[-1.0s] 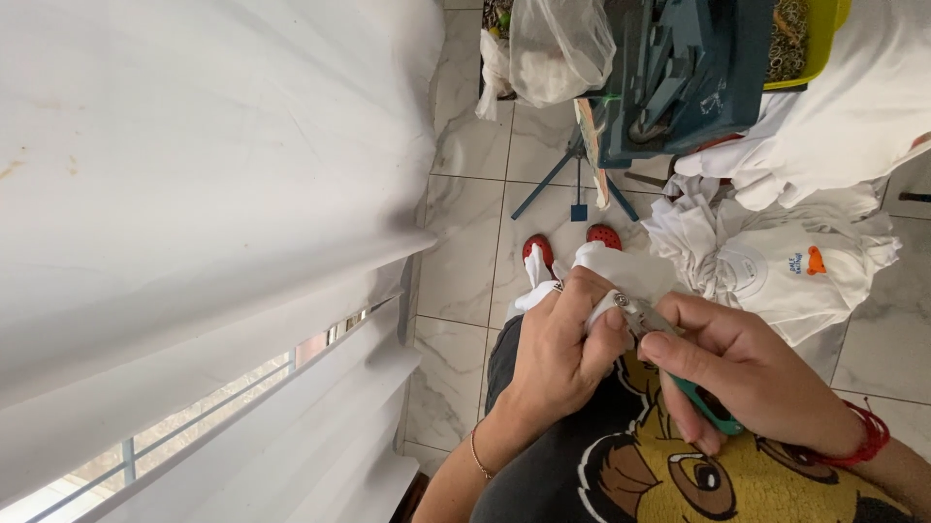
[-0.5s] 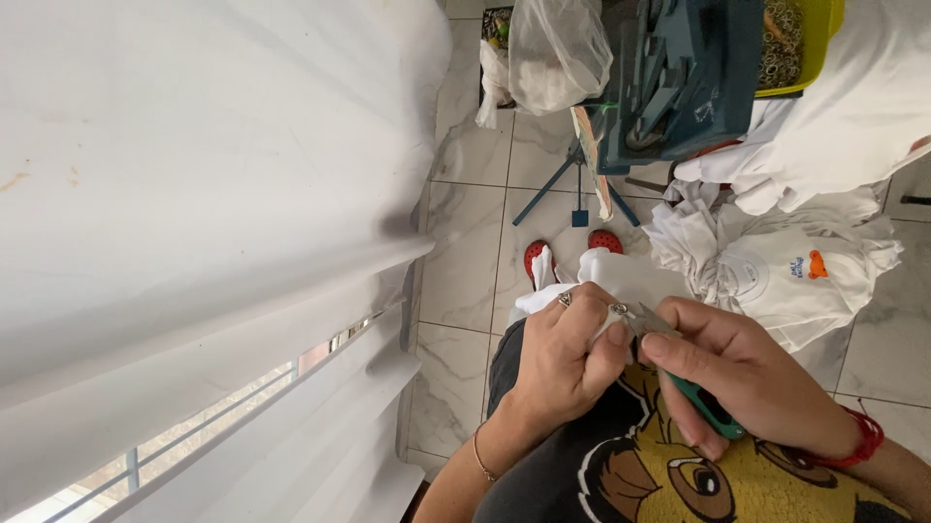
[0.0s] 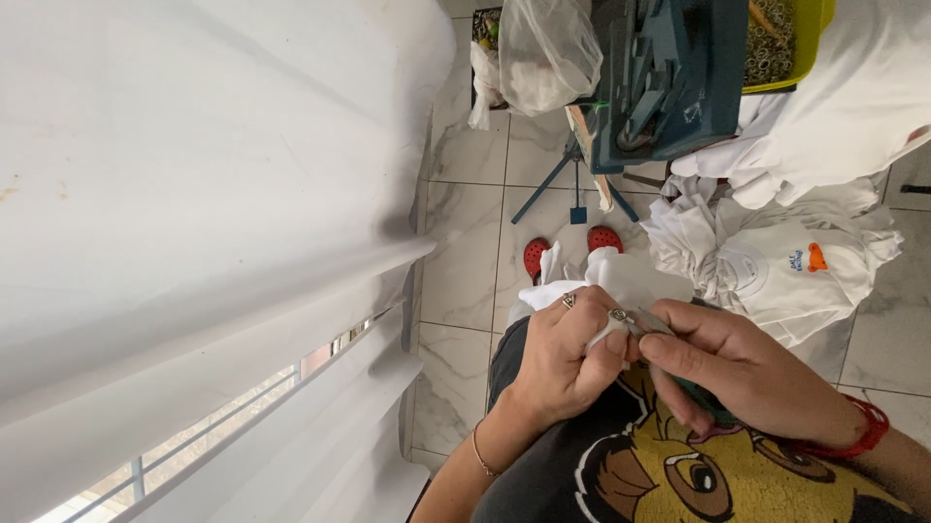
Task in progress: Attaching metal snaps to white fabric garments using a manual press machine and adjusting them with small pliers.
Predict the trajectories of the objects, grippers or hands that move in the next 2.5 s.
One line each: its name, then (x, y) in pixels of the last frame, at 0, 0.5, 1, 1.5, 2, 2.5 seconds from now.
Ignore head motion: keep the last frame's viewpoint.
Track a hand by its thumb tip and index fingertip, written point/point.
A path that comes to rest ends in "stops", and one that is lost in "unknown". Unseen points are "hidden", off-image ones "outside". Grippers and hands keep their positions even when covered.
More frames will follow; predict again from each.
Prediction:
green-handled small pliers: (676, 366) (689, 354) (693, 346) (699, 347) (706, 347) (711, 341)
left hand: (613, 331)/(604, 340) (631, 334)/(628, 324) (638, 338)/(633, 314) (639, 331)/(638, 318) (646, 337)/(641, 323) (645, 328)/(644, 314)
right hand: (647, 344)/(614, 355) (662, 345)/(667, 378) (664, 345)/(659, 375) (665, 347)/(677, 373) (672, 344)/(701, 382) (673, 340)/(701, 373)

